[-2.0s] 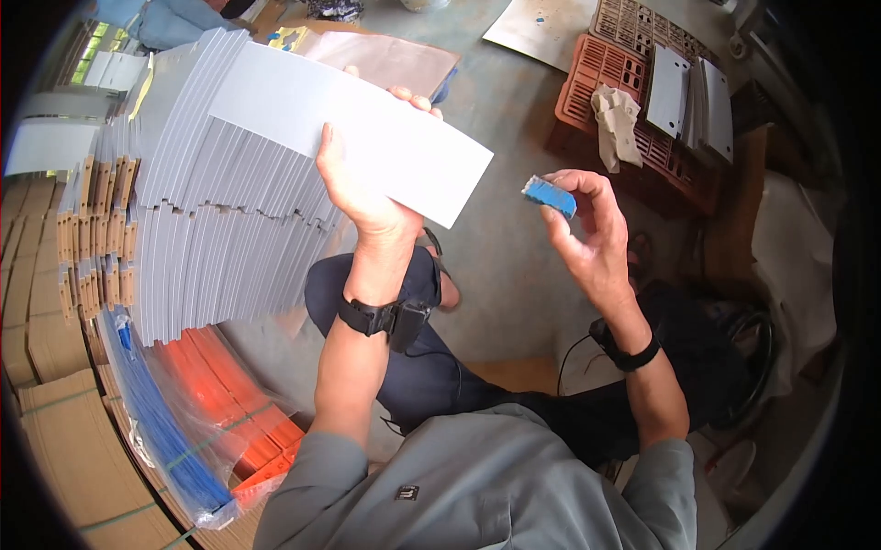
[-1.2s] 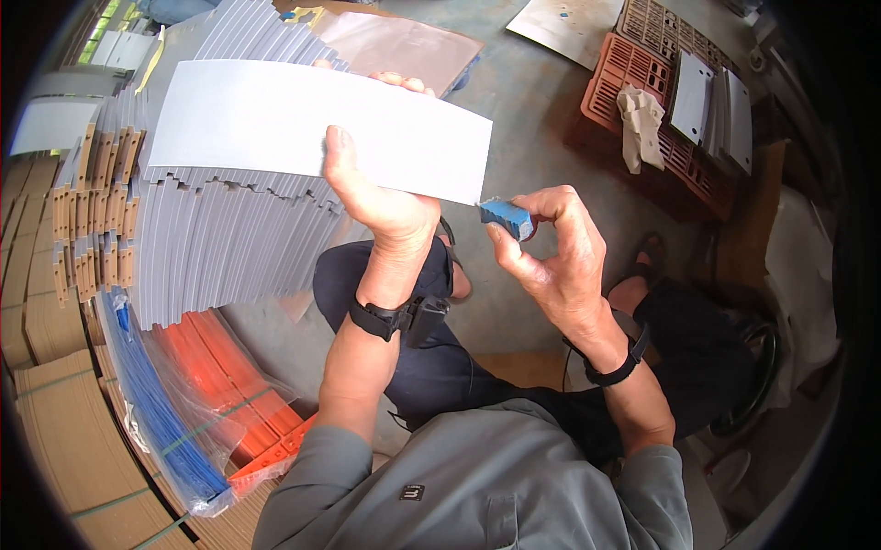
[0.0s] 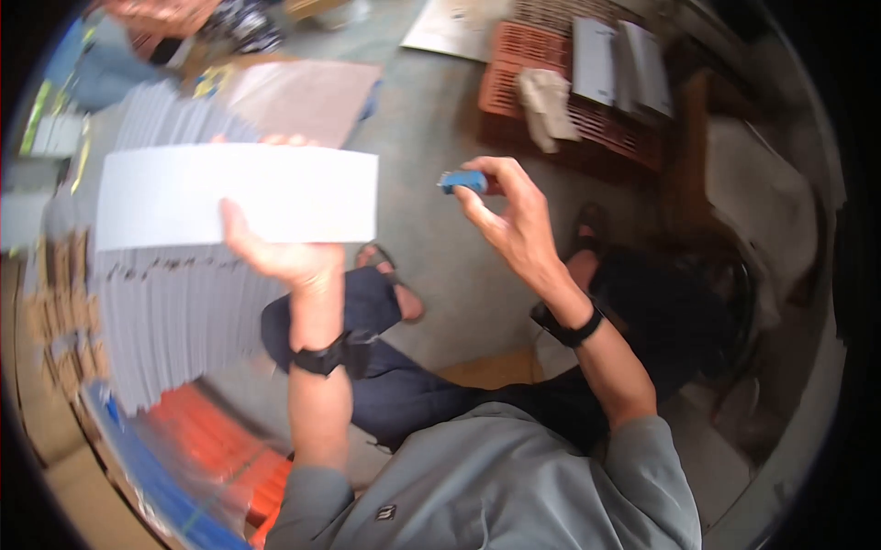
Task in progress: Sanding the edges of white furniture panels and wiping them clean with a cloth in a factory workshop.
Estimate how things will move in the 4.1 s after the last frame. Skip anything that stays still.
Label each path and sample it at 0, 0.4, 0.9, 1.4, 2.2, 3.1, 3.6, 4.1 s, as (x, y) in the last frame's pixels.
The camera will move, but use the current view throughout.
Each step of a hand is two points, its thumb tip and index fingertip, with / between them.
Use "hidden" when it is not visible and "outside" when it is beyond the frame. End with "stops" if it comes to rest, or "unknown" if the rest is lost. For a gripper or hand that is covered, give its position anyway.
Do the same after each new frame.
white furniture panel with two holes: (240, 194) (380, 139) (429, 106) (406, 188) (350, 212) (20, 234) (39, 255) (38, 248)
small blue sanding block: (463, 181) (631, 147) (631, 141) hidden hidden hidden hidden hidden
left hand: (218, 208)/(231, 139) (323, 153)/(399, 110) (444, 165)/(369, 110) (443, 213)/(419, 136) (385, 234)/(347, 163) (275, 216)/(207, 206) (269, 219)/(206, 210) (323, 201)/(272, 176)
right hand: (474, 192)/(485, 171) (628, 151)/(634, 143) (636, 143)/(646, 137) (508, 199)/(474, 106) (479, 215)/(435, 112) (36, 213)/(67, 144) (57, 251)/(49, 177) (87, 208)/(62, 161)

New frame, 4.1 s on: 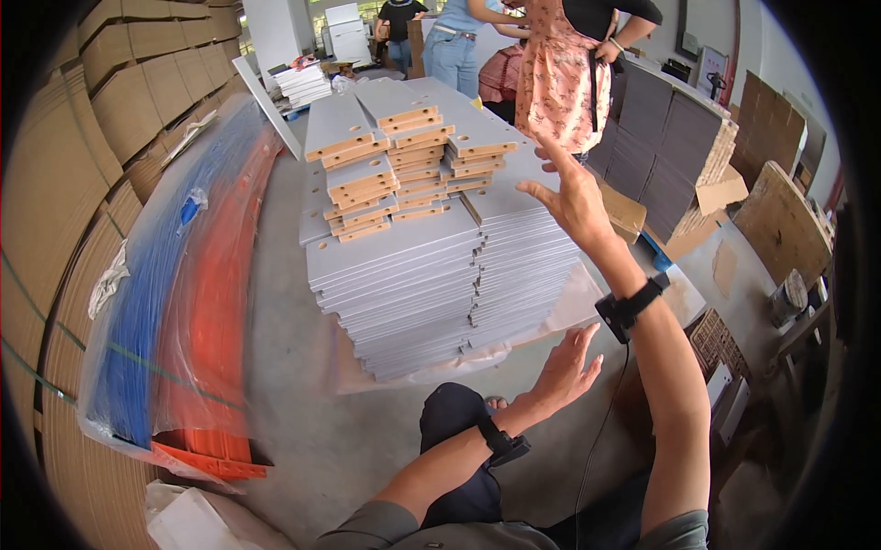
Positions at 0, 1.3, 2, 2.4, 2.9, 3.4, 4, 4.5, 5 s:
white furniture panel with two holes: hidden (724, 374) (627, 360) (624, 350) (626, 414) (620, 406) (624, 424) (622, 416) (606, 318)
off-white wiping cloth: (676, 391) (676, 391) (661, 396) (647, 371) (670, 333) (681, 341) (646, 385) (680, 354) (555, 466)
left hand: (599, 362)/(595, 326) (666, 379)/(647, 361) (642, 361)/(625, 365) (626, 343)/(632, 349) (619, 407)/(637, 419) (610, 400)/(631, 409) (625, 406)/(643, 426) (612, 404)/(639, 422) (577, 313)/(627, 324)
right hand: (524, 190)/(545, 144) (717, 401)/(710, 401) (652, 405)/(669, 389) (655, 380)/(655, 366) (669, 353)/(672, 333) (697, 339)/(688, 324) (622, 400)/(635, 376) (703, 335)/(686, 330) (553, 484)/(558, 473)

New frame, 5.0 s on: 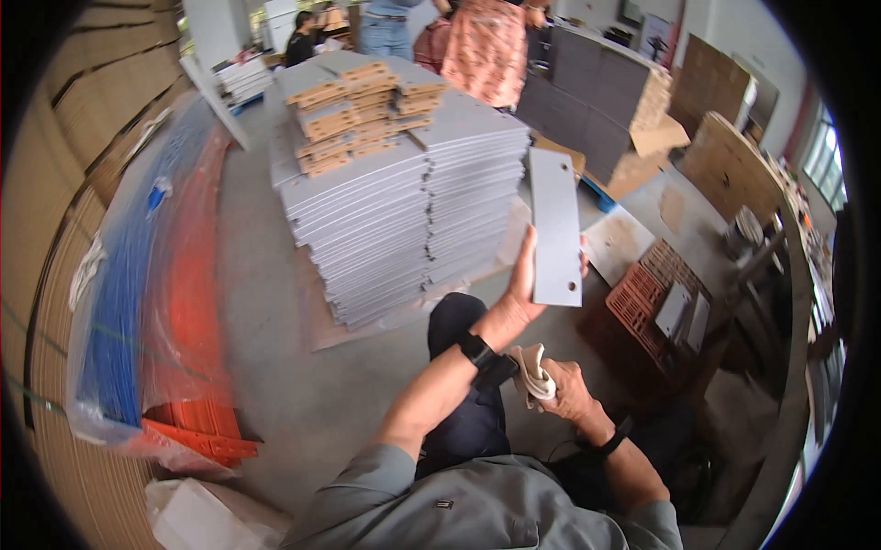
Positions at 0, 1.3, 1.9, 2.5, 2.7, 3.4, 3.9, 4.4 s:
white furniture panel with two holes: (556, 227) (620, 272) (595, 255) (610, 283) (611, 286) (607, 268) (598, 314) (594, 319)
off-white wiping cloth: (533, 374) (682, 233) (633, 340) (670, 243) (680, 221) (602, 363) (653, 272) (668, 303)
left hand: (529, 223)/(576, 232) (599, 261)/(627, 280) (588, 245)/(589, 261) (600, 274)/(600, 274) (604, 278)/(602, 276) (598, 266)/(598, 256) (597, 294)/(596, 287) (594, 290)/(602, 315)
right hand: (534, 393)/(536, 382) (673, 244)/(682, 229) (616, 357)/(621, 342) (656, 258)/(666, 244) (668, 230)/(679, 215) (591, 382)/(596, 371) (639, 293)/(648, 275) (656, 327)/(668, 320)

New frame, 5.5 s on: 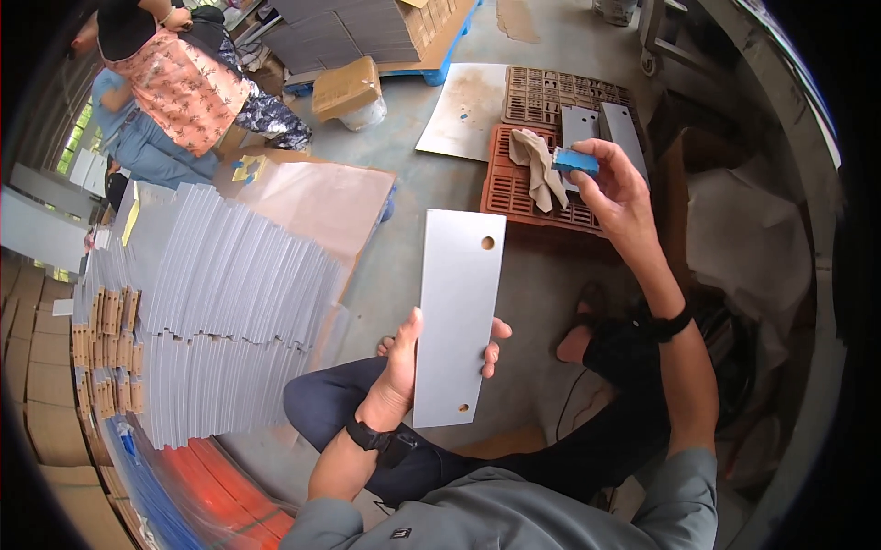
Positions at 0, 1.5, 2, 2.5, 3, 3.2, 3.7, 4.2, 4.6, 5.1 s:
small blue sanding block: (575, 161) (545, 234) (541, 226) (540, 237) (535, 213) (549, 203) (522, 191) (616, 192) (620, 216) (623, 214)
white furniture panel with two holes: (457, 319) (495, 359) (494, 359) (496, 357) (494, 356) (492, 355) (491, 358) (448, 332) (423, 307) (394, 295)
left hand: (407, 304)/(490, 302) (455, 354)/(527, 374) (453, 357)/(526, 374) (454, 351)/(527, 370) (457, 348)/(523, 359) (445, 345)/(525, 364) (440, 344)/(524, 363) (397, 307)/(483, 312) (372, 285)/(441, 263) (342, 278)/(404, 248)
right hand: (575, 175)/(572, 153) (561, 252)/(527, 203) (557, 245)/(524, 196) (557, 253)/(522, 210) (559, 232)/(531, 196) (563, 225)/(552, 189) (535, 210)/(528, 182) (620, 203)/(620, 192) (623, 220)/(625, 211) (624, 221)/(631, 208)

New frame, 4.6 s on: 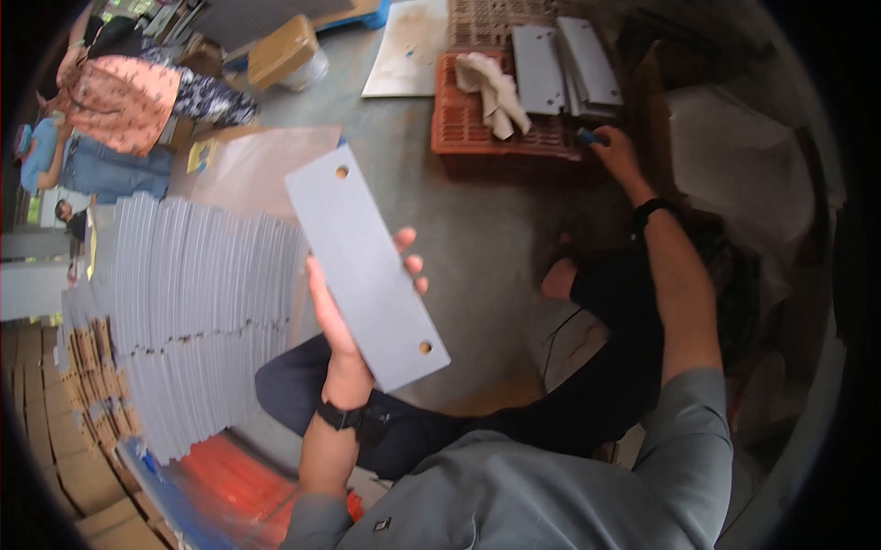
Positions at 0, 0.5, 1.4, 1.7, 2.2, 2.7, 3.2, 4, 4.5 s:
small blue sanding block: (589, 137) (592, 135) (576, 132) (467, 182) (434, 269) (421, 281) (417, 281) (410, 283) (417, 277)
white furniture panel with two holes: (368, 268) (336, 260) (319, 256) (266, 272) (252, 296) (246, 296) (247, 297) (248, 298) (252, 292)
left hand: (308, 255)/(379, 216) (277, 254)/(337, 207) (258, 265)/(303, 214) (207, 290)/(235, 215) (200, 323)/(218, 243) (196, 341)/(217, 245) unknown
right hand: (593, 142)/(594, 132) (594, 143)/(600, 128) (578, 138)/(580, 128) (476, 197)/(470, 169) (433, 286)/(433, 257) (422, 296)/(423, 274) (417, 294)/(420, 274) (412, 294)/(414, 271) (418, 290)/(418, 262)

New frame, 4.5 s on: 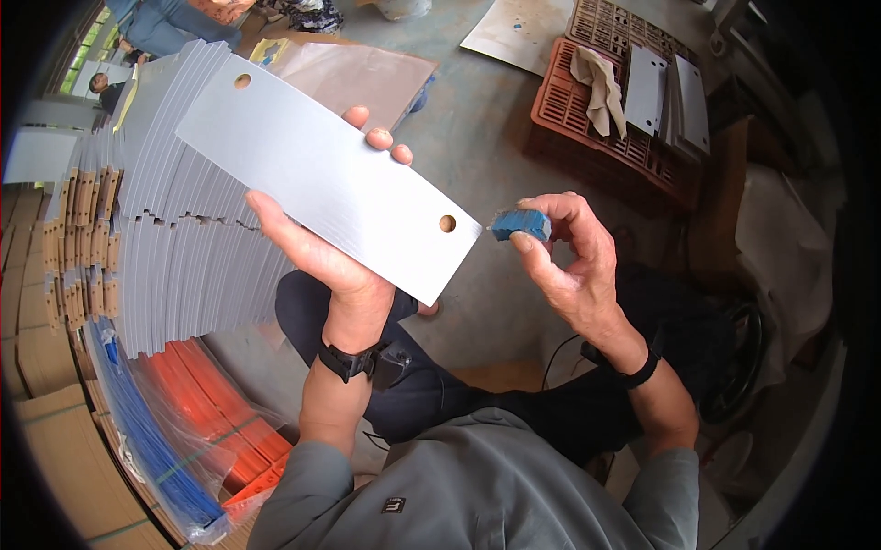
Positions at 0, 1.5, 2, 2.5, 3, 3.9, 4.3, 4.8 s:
small blue sanding block: (520, 225) (662, 175) hidden hidden hidden hidden hidden hidden
white furniture panel with two holes: (329, 176) (434, 173) (414, 163) (383, 162) (399, 152) (100, 140) (51, 172) (59, 173)
left hand: (239, 205)/(305, 109) (366, 154)/(459, 133) (352, 164)/(453, 130) (425, 161)/(344, 123) (300, 154)/(343, 118) (232, 200)/(256, 157) (262, 202)/(273, 163) (329, 189)/(340, 149)
right hand: (516, 239)/(526, 211) (665, 182)/(671, 169) (627, 151)/(633, 134) (451, 216)/(419, 182) (489, 151)/(393, 179) (213, 155)/(197, 45) (136, 136)/(104, 67) (81, 163)/(94, 98)

